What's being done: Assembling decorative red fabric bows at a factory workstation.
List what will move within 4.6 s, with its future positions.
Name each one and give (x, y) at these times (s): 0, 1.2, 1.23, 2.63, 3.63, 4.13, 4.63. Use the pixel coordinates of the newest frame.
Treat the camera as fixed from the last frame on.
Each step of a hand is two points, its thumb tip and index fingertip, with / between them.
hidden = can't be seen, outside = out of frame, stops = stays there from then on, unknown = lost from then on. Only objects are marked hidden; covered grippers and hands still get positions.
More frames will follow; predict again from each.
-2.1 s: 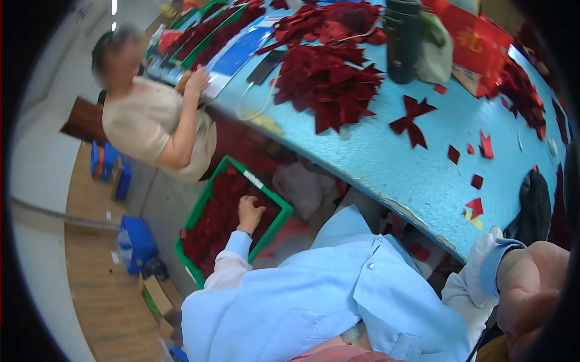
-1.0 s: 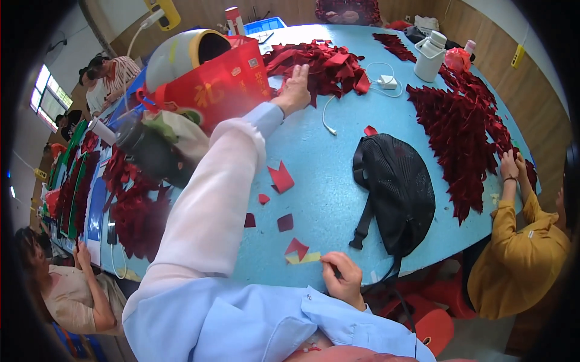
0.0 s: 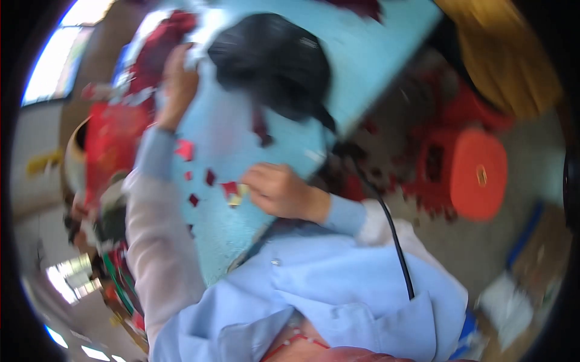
long red velvet ribbon strip: hidden (97, 75) (93, 74) (115, 168) (132, 308) (136, 295) (154, 298)
tangled bunch of red ribbons: hidden (142, 70) (143, 69) (183, 137) stops
left hand: (191, 60)/(188, 44) (97, 86)/(96, 86) (93, 87)/(93, 87) (102, 158)/(104, 155) (96, 301)/(94, 299) (100, 296)/(99, 296) (113, 295)/(110, 287)
right hand: (248, 188)/(244, 183) (186, 205)/(182, 204) (187, 208)/(183, 207) (193, 244)/(189, 241) (154, 285)/(153, 281) (172, 289)/(177, 287) (171, 261)/(177, 256)

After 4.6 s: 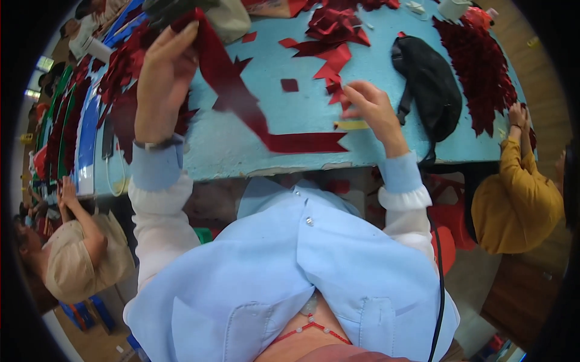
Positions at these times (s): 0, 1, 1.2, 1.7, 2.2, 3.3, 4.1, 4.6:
long red velvet ribbon strip: (245, 107) (296, 89) (272, 99) (238, 133) (248, 137) (263, 127) (265, 131) (255, 194)
left hand: (179, 30)/(189, 19) (297, 102)/(285, 67) (271, 111)/(268, 88) (231, 113)/(239, 108) (226, 118)/(235, 113) (257, 108)/(264, 102) (259, 117)/(263, 97) (216, 167)/(220, 139)
right hand: (343, 99)/(338, 102) (299, 84)/(295, 81) (277, 109)/(277, 108) (245, 130)/(245, 129) (261, 130)/(259, 131) (273, 120)/(267, 105) (272, 116)/(267, 103) (249, 155)/(244, 142)

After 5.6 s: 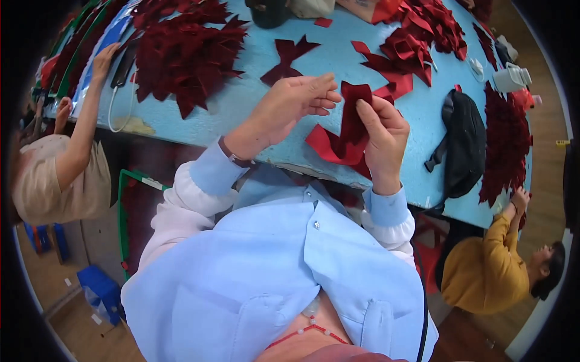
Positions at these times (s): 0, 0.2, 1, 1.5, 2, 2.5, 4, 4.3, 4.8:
long red velvet ribbon strip: (352, 127) (352, 136) (352, 112) (335, 103) (277, 185) (251, 184) (373, 109) (375, 121) (371, 117)
left hand: (332, 83)/(341, 91) (351, 94)/(358, 99) (348, 77)/(350, 75) (322, 61)/(327, 56) (252, 119)/(262, 114) (225, 127)/(236, 140) (372, 85)/(372, 79) (375, 94)/(372, 82) (370, 84)/(376, 85)
right hand: (365, 108)/(362, 98) (361, 110)/(358, 103) (354, 110)/(351, 106) (342, 102)/(338, 104) (281, 178)/(284, 197) (258, 185)/(275, 204) (370, 113)/(374, 99) (373, 117)/(373, 103) (372, 113)/(371, 97)

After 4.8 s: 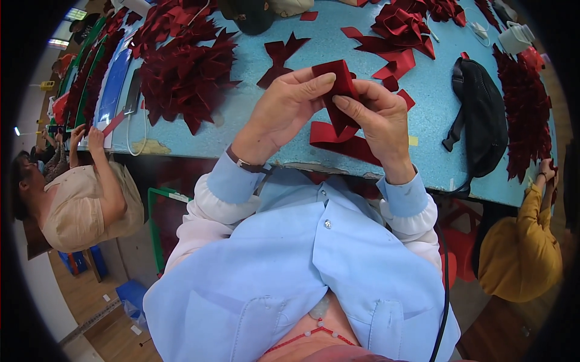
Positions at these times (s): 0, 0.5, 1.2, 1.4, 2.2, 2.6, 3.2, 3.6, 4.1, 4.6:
long red velvet ribbon strip: (340, 104) (342, 105) (352, 102) (355, 98) (343, 121) (336, 121) (332, 118) (329, 112) (325, 115) (284, 219)
left hand: (326, 71)/(338, 70) (328, 71)/(335, 65) (348, 72)/(348, 58) (349, 72)/(354, 65) (314, 81)/(333, 83) (322, 87)/(337, 91) (328, 103)/(334, 91) (326, 98)/(329, 83) (320, 99)/(321, 85) (271, 199)/(267, 184)
right hand: (340, 100)/(337, 83) (341, 108)/(337, 91) (349, 103)/(346, 93) (351, 101)/(347, 89) (364, 122)/(350, 117) (350, 132)/(344, 126) (344, 106)/(338, 97) (339, 103)/(332, 88) (331, 108)/(322, 89) (293, 192)/(284, 172)

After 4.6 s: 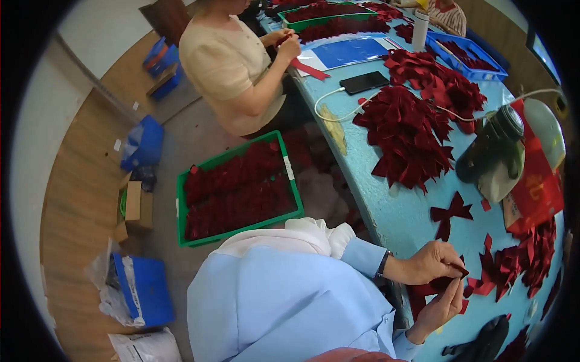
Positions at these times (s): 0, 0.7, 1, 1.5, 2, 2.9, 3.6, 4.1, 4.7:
long red velvet ribbon strip: (440, 285) (473, 269) (479, 277) (478, 271) (477, 270) (476, 272) (473, 267) (469, 263) (465, 260)
left hand: (457, 275)/(463, 269) (483, 263)/(487, 260) (487, 269)/(490, 266) (484, 265)/(486, 263) (481, 263)/(482, 263) (482, 261)/(483, 263) (476, 260)/(479, 260) (475, 254)/(476, 255) (471, 251)/(474, 247)
right hand: (457, 280)/(455, 269) (482, 269)/(485, 264) (488, 276)/(492, 272) (485, 273)/(489, 268) (484, 273)/(489, 268) (482, 275)/(484, 269) (476, 273)/(478, 269) (472, 267)/(475, 262) (468, 264)/(472, 258)

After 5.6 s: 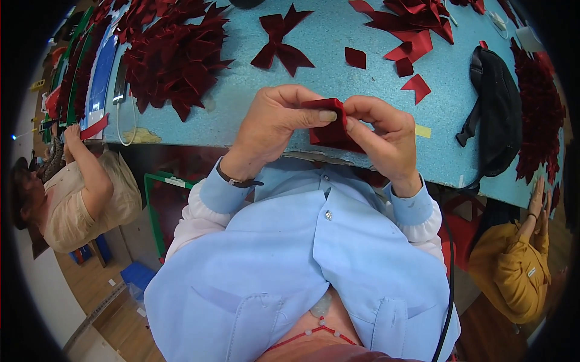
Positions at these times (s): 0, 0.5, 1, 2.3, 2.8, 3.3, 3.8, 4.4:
long red velvet ribbon strip: (331, 125) (320, 136) (292, 129) (308, 74) (307, 75) (298, 73) (288, 76) (290, 75)
left hand: (327, 115)/(329, 102) (321, 133)/(324, 121) (259, 125)/(262, 119) (263, 75)/(270, 68) (263, 74)/(271, 69) (261, 75)/(268, 70) (260, 72)/(269, 68) (264, 73)/(273, 68)
right hand: (347, 122)/(344, 108) (332, 132)/(330, 120) (320, 129)/(317, 123) (364, 80)/(356, 74) (365, 83)/(357, 73) (313, 75)/(312, 60) (318, 77)/(307, 66) (322, 76)/(307, 66)

